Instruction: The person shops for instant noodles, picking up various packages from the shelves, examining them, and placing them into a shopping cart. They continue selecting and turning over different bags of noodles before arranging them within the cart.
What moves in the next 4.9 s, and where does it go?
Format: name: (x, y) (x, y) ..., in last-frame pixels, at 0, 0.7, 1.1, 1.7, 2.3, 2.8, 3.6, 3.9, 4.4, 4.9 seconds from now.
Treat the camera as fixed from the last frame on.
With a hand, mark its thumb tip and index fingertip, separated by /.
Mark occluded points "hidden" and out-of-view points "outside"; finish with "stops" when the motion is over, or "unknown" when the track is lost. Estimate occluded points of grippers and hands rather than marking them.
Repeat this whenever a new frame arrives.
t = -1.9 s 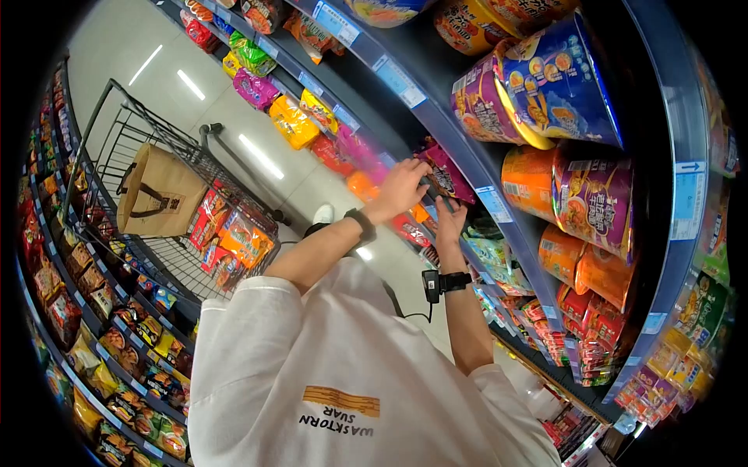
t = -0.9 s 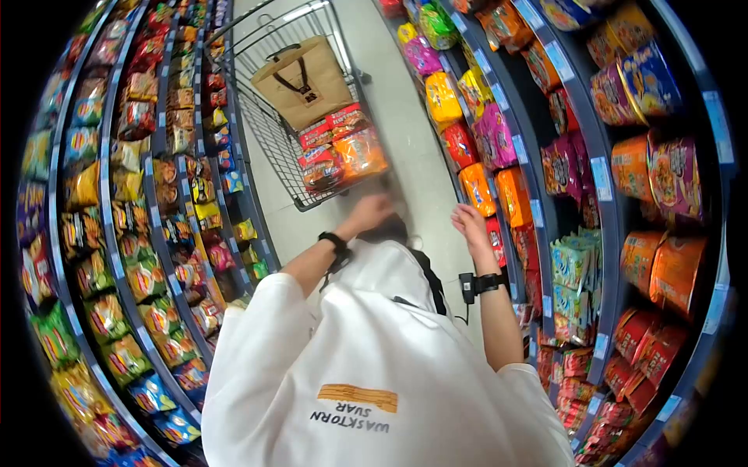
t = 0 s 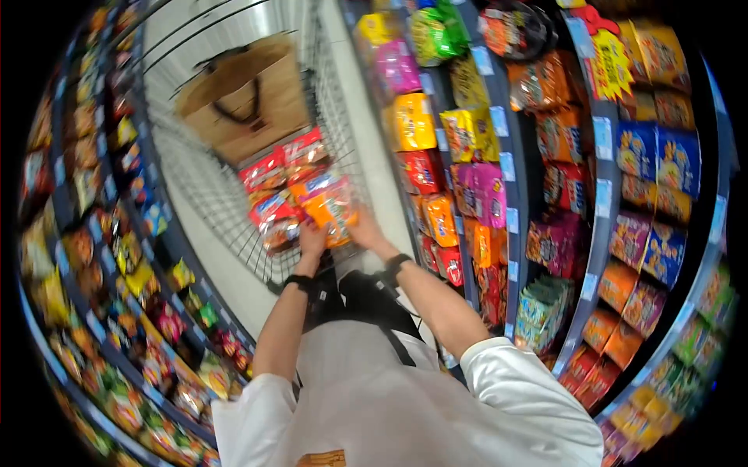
orange noodle packet with green lettering: (330, 211) (356, 219) (438, 315) (476, 350) (503, 292) (559, 183) (556, 139) stops
left hand: (328, 223)/(314, 218) (348, 223)/(341, 206) (444, 318)/(450, 300) (496, 324)/(488, 322) (519, 251)/(510, 254) (538, 176)/(545, 149) (546, 160)/(542, 136) stops
right hand: (345, 224)/(355, 203) (375, 235)/(409, 208) (457, 327)/(460, 311) (489, 363)/(486, 349) (509, 305)/(509, 289) (549, 201)/(555, 194) (545, 160)/(551, 158) (545, 163)/(551, 160) (549, 164)/(561, 158) (555, 160)/(571, 152)

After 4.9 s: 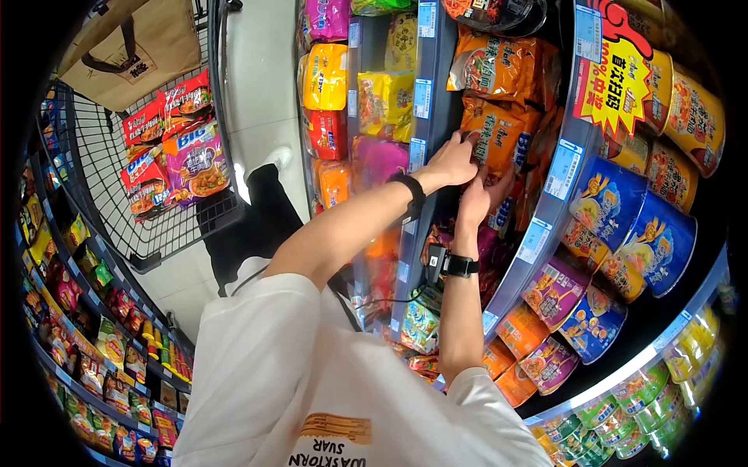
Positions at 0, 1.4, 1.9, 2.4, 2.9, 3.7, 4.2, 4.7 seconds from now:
orange noodle packet with green lettering: (496, 137) (484, 64) (490, 65) (489, 78) stops
left hand: (473, 164)/(475, 133) (462, 99)/(464, 62) (474, 94)/(470, 51) (465, 107)/(472, 61) (432, 136)/(436, 108) (223, 245)/(224, 237) (180, 223)/(168, 209) (189, 174)/(186, 172)
right hand: (485, 167)/(511, 164) (496, 77)/(510, 85) (484, 95)/(520, 91) (443, 179)/(469, 163) (417, 214)/(442, 198) (283, 251)/(291, 229) (232, 254)/(228, 238) (250, 255)/(249, 241)

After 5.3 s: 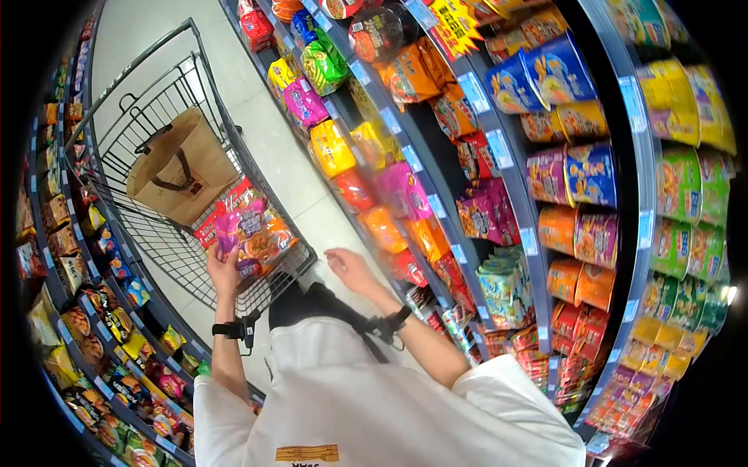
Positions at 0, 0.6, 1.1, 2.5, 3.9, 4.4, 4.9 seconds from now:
purple BIG noodle packet: (250, 233) (391, 246) (451, 256) (473, 222) stops
left hand: (234, 247)/(225, 240) (374, 247)/(376, 233) (440, 250)/(441, 237) (467, 218)/(469, 197) (267, 289)/(267, 283) (257, 305)/(252, 302) (229, 277)/(208, 283)
right hand: (331, 262)/(329, 254) (410, 269)/(418, 256) (456, 278)/(462, 272) (475, 238)/(480, 242) (321, 253)/(320, 245) (272, 264)/(270, 259) (241, 265)/(238, 251)

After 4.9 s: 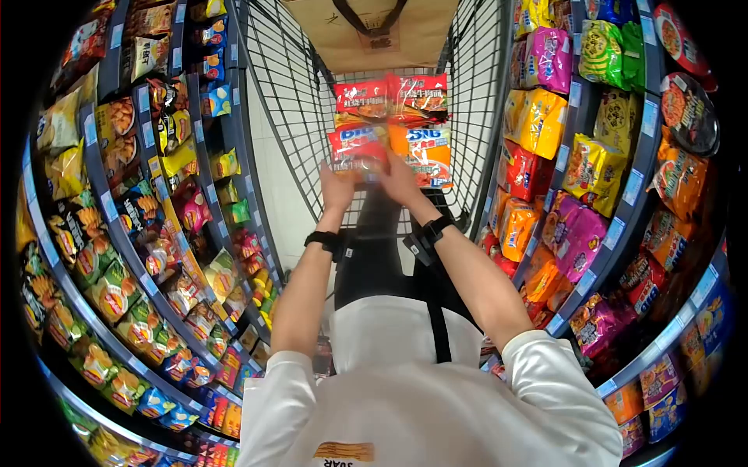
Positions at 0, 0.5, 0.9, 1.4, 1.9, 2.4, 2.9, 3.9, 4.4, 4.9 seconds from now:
red BIG noodle packet: (358, 152) (365, 159) (445, 188) (560, 324) (631, 298) (630, 289) (622, 296) (625, 293) (636, 286) (636, 286)
left hand: (350, 170)/(318, 158) (349, 168)/(343, 171) (428, 218)/(429, 185) (552, 332)/(568, 323) (637, 309)/(645, 307) (653, 282)/(657, 273) (653, 289)/(653, 285) (634, 283)/(652, 271) (569, 285)/(573, 276) (393, 233)/(395, 232)
right hand: (376, 170)/(384, 151) (375, 171)/(387, 177) (458, 213)/(472, 200) (553, 362)/(572, 357) (619, 332)/(627, 324) (649, 315)/(643, 307) (639, 316)/(635, 313) (636, 332)/(632, 327) (609, 332)/(626, 326) (464, 260)/(465, 239)

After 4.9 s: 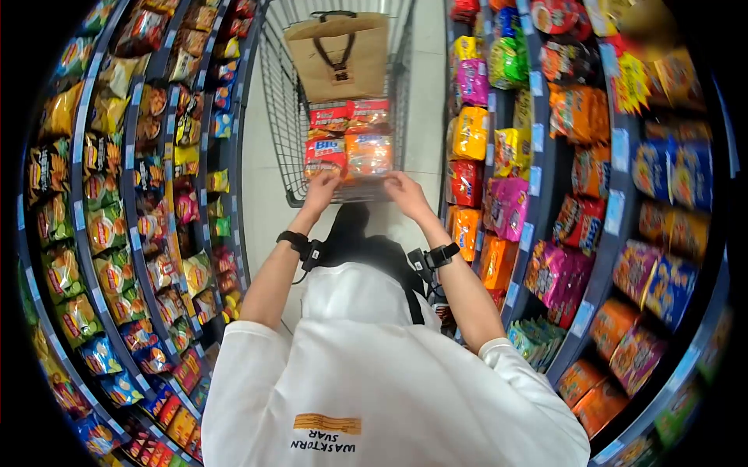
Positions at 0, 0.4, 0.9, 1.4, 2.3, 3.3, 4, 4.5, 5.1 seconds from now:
orange BIG noodle packet: (369, 155) (366, 145) (368, 149) (383, 145) (476, 251) (582, 181) (593, 178) (585, 170) (585, 170)
left hand: (338, 179)/(340, 182) (346, 167)/(340, 159) (352, 163)/(349, 153) (363, 160)/(361, 135) (467, 245)/(460, 232) (575, 154)/(582, 140) (584, 168)/(591, 142) (552, 173)/(555, 174) (371, 167)/(370, 165)
right hand: (387, 185)/(389, 175) (367, 146)/(376, 141) (371, 163)/(383, 161) (391, 166)/(404, 163) (477, 276)/(484, 266) (573, 189)/(578, 193) (580, 183)/(592, 187) (553, 182)/(562, 183) (402, 171)/(399, 166)

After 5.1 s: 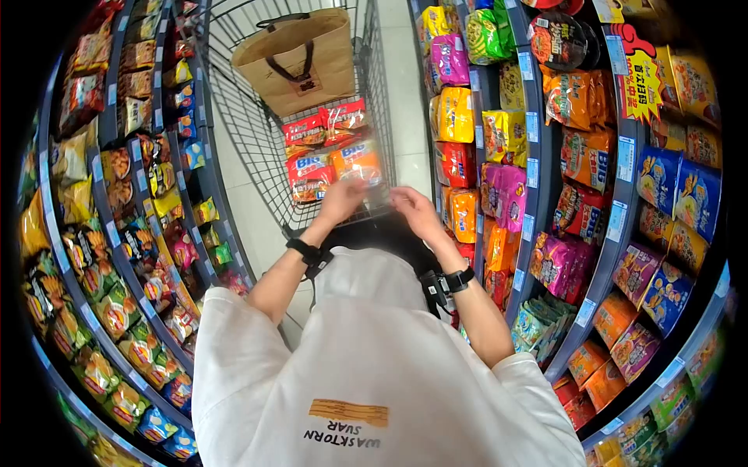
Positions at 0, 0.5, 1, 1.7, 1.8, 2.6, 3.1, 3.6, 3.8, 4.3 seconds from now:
red BIG noodle packet: (311, 177) (311, 177) (310, 173) (314, 165) (318, 157) (500, 217) (527, 243) (518, 245) (523, 286) (524, 325)
left hand: (364, 196)/(362, 193) (318, 226)/(317, 223) (308, 187)/(300, 183) (307, 169)/(293, 166) (311, 164)/(294, 156) (489, 250)/(505, 211) (512, 265)/(533, 234) (508, 261)/(527, 235) (515, 300)/(533, 276) (520, 321)/(530, 309)
right hand: (397, 200)/(393, 193) (360, 215)/(356, 209) (332, 189)/(333, 183) (320, 177)/(327, 169) (324, 176)/(333, 166) (491, 255)/(508, 243) (514, 284)/(523, 274) (504, 282)/(516, 276) (508, 313)/(519, 306) (522, 346)/(526, 338)

